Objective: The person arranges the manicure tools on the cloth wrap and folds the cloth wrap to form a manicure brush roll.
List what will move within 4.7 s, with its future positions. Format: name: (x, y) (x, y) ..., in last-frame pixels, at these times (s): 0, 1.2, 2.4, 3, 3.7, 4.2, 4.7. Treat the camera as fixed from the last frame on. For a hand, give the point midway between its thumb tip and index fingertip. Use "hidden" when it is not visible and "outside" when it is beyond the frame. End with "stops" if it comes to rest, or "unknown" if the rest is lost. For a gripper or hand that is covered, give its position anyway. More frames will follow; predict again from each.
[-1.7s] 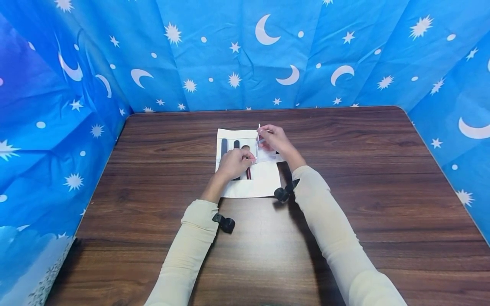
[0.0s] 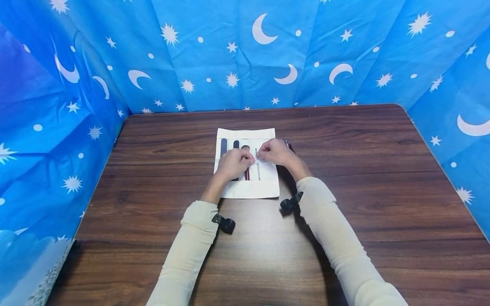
thin red manicure tool: (295, 156) (295, 156) (293, 149) (294, 148) (294, 136) (281, 128) (265, 143)
right hand: (263, 155) (287, 129) (298, 150) (299, 150) (298, 135) (284, 127) (269, 136)

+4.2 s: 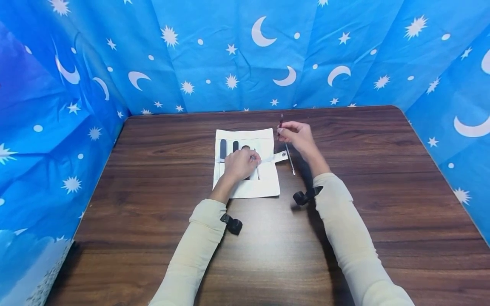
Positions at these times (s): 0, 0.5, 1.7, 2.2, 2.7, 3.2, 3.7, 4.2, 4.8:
thin red manicure tool: (280, 129) (264, 144) (263, 161) stops
right hand: (283, 129) (268, 137) (267, 155) (267, 155) (287, 140) (296, 151) (296, 151) (292, 149) (293, 147)

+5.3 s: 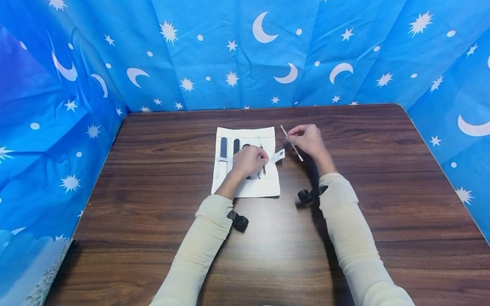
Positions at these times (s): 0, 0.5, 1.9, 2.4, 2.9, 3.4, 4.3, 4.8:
thin silver manicure tool: (259, 174) (259, 174) (259, 174) (259, 174) (259, 174) (259, 174) (259, 174) (261, 159)
silver cuticle pusher: (292, 143) (284, 126) (272, 150) (271, 161) (271, 162) (271, 162) (271, 162) (274, 156)
left hand: (270, 160) (270, 160) (270, 160) (270, 159) (270, 159) (242, 147) (222, 129) (219, 140)
right hand: (291, 137) (288, 118) (276, 136) (274, 150) (275, 151) (286, 155) (281, 196) (293, 185)

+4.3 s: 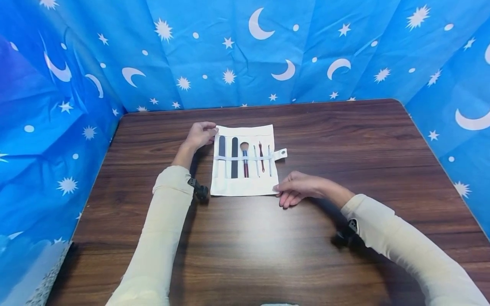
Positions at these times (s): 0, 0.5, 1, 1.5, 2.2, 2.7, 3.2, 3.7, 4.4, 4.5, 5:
white cloth wrap: (245, 161) (249, 161) (261, 162) (266, 162) (264, 159) (264, 159) (263, 156) (263, 151) stops
thin silver manicure tool: (256, 161) (260, 157) (266, 153) (265, 149) stops
thin red manicure tool: (262, 157) (264, 153) (265, 147) (260, 144) stops
silver cuticle pusher: (269, 161) (273, 154) (273, 142) (264, 138) stops
left hand: (220, 127) (218, 138) (221, 164) (232, 189) (227, 169) (233, 176) (234, 173) (233, 164) (239, 162) stops
right hand: (280, 193) (292, 182) (306, 151) (299, 132) (302, 139) (306, 168) (302, 171) (305, 161) (298, 155) stops

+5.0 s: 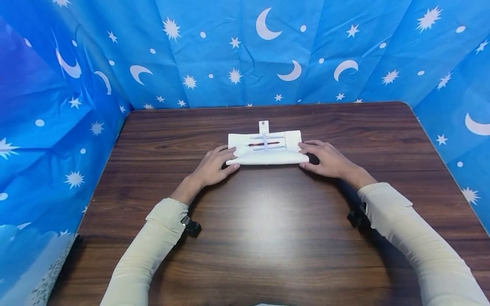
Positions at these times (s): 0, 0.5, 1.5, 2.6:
left hand: (242, 161) (236, 151) (262, 149) (262, 149)
right hand: (302, 158) (306, 149) (301, 138) (271, 129)

